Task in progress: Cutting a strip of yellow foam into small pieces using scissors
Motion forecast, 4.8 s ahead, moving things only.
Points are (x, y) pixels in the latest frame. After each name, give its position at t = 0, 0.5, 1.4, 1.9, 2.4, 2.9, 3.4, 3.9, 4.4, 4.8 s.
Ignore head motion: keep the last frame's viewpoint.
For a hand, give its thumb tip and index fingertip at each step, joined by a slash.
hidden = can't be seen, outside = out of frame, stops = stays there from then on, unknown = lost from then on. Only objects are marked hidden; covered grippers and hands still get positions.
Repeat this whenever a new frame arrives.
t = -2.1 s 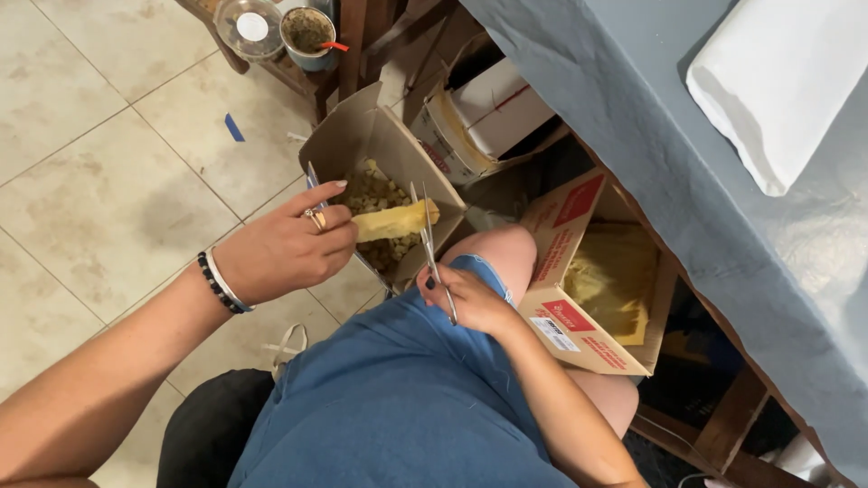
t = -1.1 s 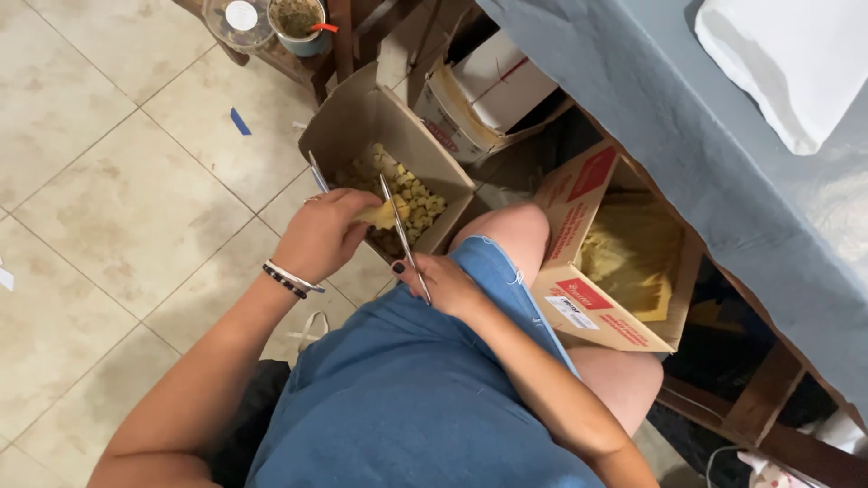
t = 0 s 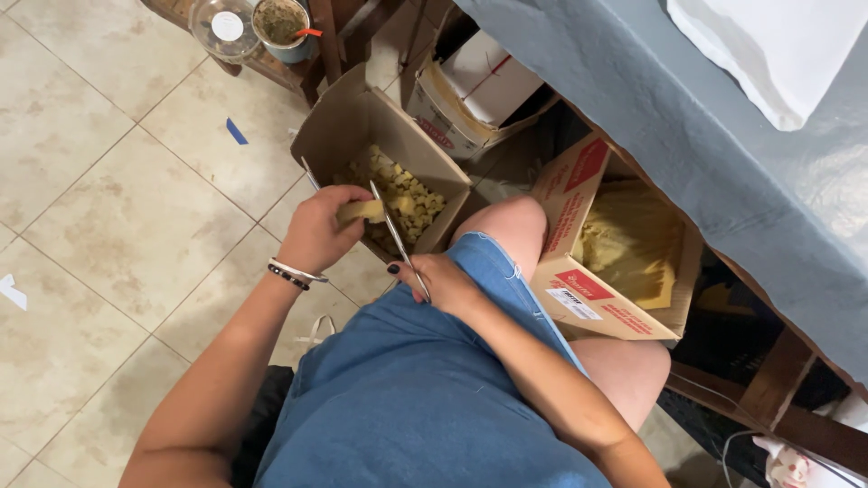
pale yellow foam strip: (359, 211) (373, 211) (372, 207) (368, 202) (385, 211) (355, 203) (369, 211) (365, 205) (351, 202) (374, 209)
left hand: (363, 222)/(370, 194) (378, 221)/(379, 202) (379, 219)/(376, 188) (367, 206)/(367, 191) (381, 212)/(385, 204) (361, 204)/(363, 189) (374, 211)/(378, 202) (371, 209)/(368, 194) (352, 209)/(348, 187) (381, 216)/(377, 202)

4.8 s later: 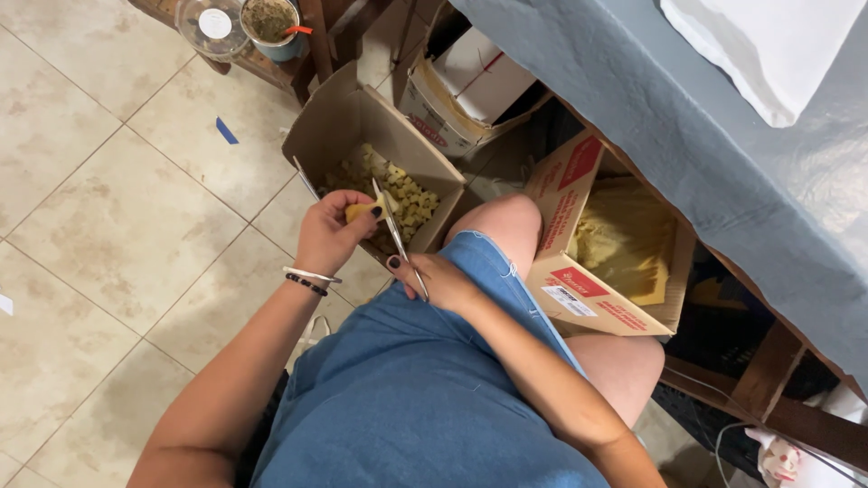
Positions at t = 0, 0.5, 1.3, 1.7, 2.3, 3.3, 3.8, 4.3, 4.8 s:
metal scissors: (397, 241) (399, 238) (393, 243) (394, 240) (631, 365) (706, 389) (696, 388) (691, 384) (688, 381)
pale yellow foam strip: (366, 209) (350, 192) (376, 203) (367, 205) hidden hidden hidden hidden hidden
wide yellow foam sheet: (624, 237) (624, 237) (624, 237) (624, 237) (624, 237) hidden hidden hidden (633, 280)
left hand: (374, 216)/(369, 202) (348, 202)/(339, 183) (370, 207)/(362, 196) (365, 212)/(359, 205) (500, 209)/(517, 174) (627, 263)/(630, 258) (574, 267)/(580, 260) (560, 270)/(568, 262) (619, 244)/(627, 233)
right hand: (389, 264)/(408, 292) (389, 260)/(406, 289) (385, 271)/(404, 296) (392, 261)/(407, 287) (583, 370)/(592, 357) (685, 384)/(670, 374) (671, 374)/(657, 366) (664, 369)/(653, 362) (653, 363)/(647, 359)

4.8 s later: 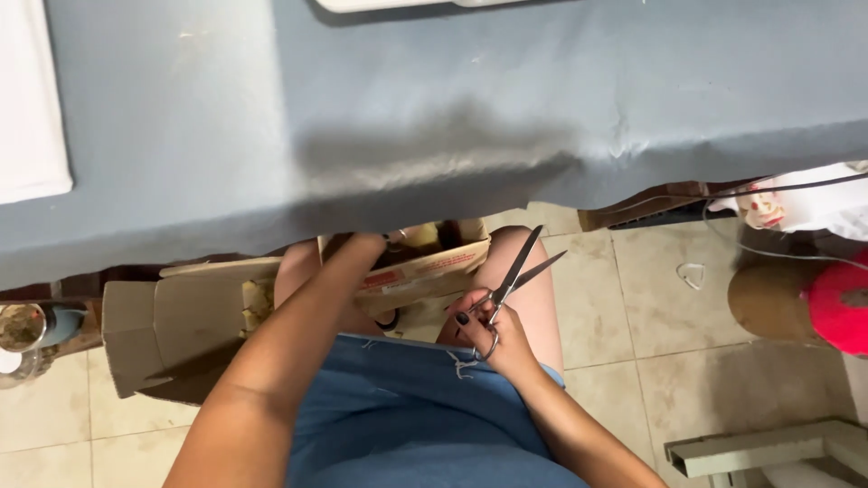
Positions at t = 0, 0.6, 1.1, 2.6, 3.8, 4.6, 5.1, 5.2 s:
metal scissors: (500, 294) (432, 384) (378, 392) (399, 376) (391, 354) (415, 370) (412, 398) (441, 420)
wide yellow foam sheet: (418, 236) (344, 273) (353, 271) (380, 277) (398, 278) (387, 284) (405, 281) (408, 279)
left hand: (367, 228)/(370, 208) (298, 308)/(283, 253) (340, 315)/(315, 253) (375, 333)/(349, 262) (368, 310)/(361, 262) (349, 297)/(339, 256) (352, 285)/(353, 244) (358, 285)/(355, 246)
right hand: (450, 315)/(452, 310) (421, 439)/(449, 434) (361, 428)/(396, 436) (379, 384)/(404, 419) (380, 371)/(399, 405) (394, 367)/(413, 398) (408, 445)/(456, 472) (434, 472)/(480, 482)

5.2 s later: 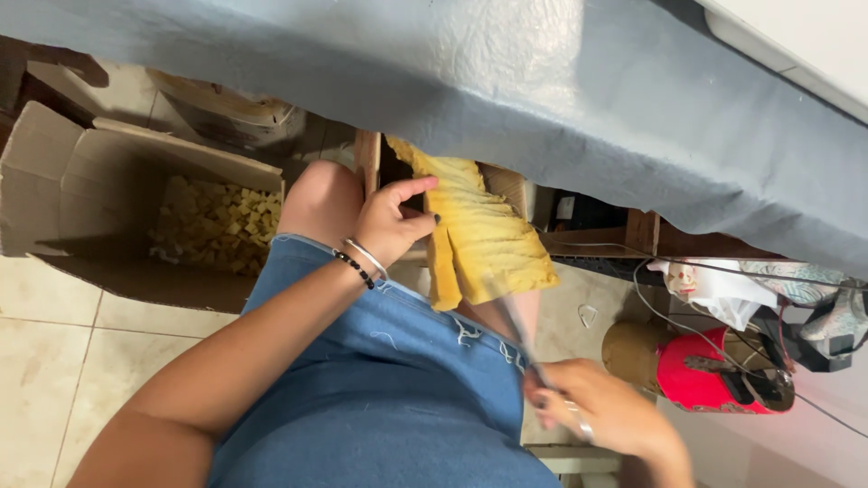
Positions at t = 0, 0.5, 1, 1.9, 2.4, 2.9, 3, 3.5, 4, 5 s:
metal scissors: (529, 355) (504, 319) (475, 310) (476, 316) (463, 299) (476, 306) (481, 307) (465, 286) (464, 283) (462, 262)
left hand: (433, 218)/(437, 180) (428, 247)/(430, 208) (428, 239)/(425, 200) (444, 281)/(433, 217) (440, 281)/(428, 215) (440, 254)/(435, 211) (447, 260)/(443, 215) (438, 262)/(427, 198) (426, 235)/(414, 185) (416, 207)/(414, 171)
right hand: (532, 395)/(547, 414) (504, 349)/(534, 367) (494, 328)/(497, 368) (473, 328)/(482, 369) (460, 326)/(473, 363) (483, 327)/(489, 373) (484, 326)/(494, 367) (462, 314)/(477, 347) (457, 306)/(467, 338) (455, 283)/(465, 318)

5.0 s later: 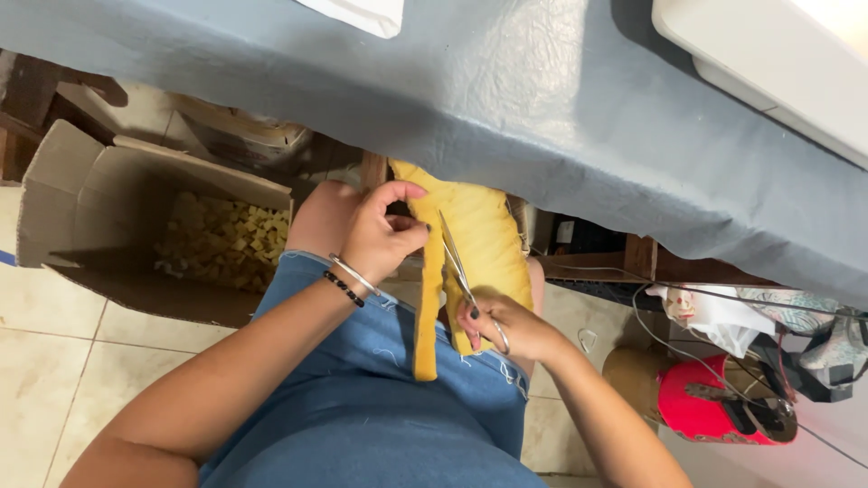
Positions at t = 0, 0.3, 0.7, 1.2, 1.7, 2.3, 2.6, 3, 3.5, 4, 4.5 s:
metal scissors: (465, 285) (459, 272) (462, 277) (461, 271) (455, 264) (453, 263) (455, 261) (449, 252) (443, 248) (447, 243) (462, 253)
wide yellow foam sheet: (479, 252) (477, 249) (474, 252) (483, 254) (474, 250) (474, 252) (474, 252) (475, 254) (473, 253) (475, 258) (462, 248)
long darker yellow foam strip: hidden hidden hidden hidden hidden hidden hidden hidden hidden (440, 301) (377, 267)
left hand: (421, 230)/(421, 196) (423, 228)/(422, 189) (424, 227)/(424, 187) (432, 237)/(432, 194) (426, 237)/(423, 199) (414, 179)/(410, 188) (420, 195)/(416, 216) (420, 205)/(414, 230) (420, 213)/(413, 227) (416, 198)/(410, 224) (329, 211)/(331, 195)
right hand: (458, 305)/(466, 339) (452, 294)/(468, 321) (454, 302)/(476, 335) (456, 293)/(462, 328) (445, 288)/(463, 316) (446, 291)/(460, 318) (453, 283)/(462, 312) (434, 271)/(452, 287) (432, 269)/(453, 288) (431, 259)/(451, 291) (448, 280)/(448, 295)

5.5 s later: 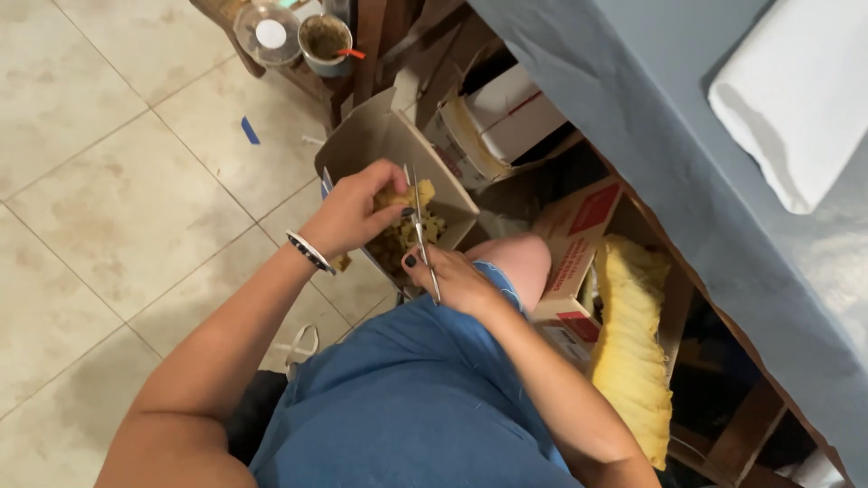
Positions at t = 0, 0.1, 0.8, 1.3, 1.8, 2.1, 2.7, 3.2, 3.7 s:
metal scissors: (422, 239) (416, 234) (401, 241) (407, 239) (408, 238) (408, 237) (410, 240) (406, 246) (409, 240)
long darker yellow foam strip: (391, 203) (386, 196) (363, 205) (384, 211) (377, 199) (387, 204) (394, 205) (391, 212) (358, 197)
left hand: (402, 212)/(403, 189) (394, 209)/(390, 182) (359, 217)/(361, 198) (375, 221)/(381, 205) (367, 210)/(368, 194) (382, 216)/(385, 201) (389, 215)/(392, 203) (394, 227)/(390, 196) (363, 217)/(358, 191)

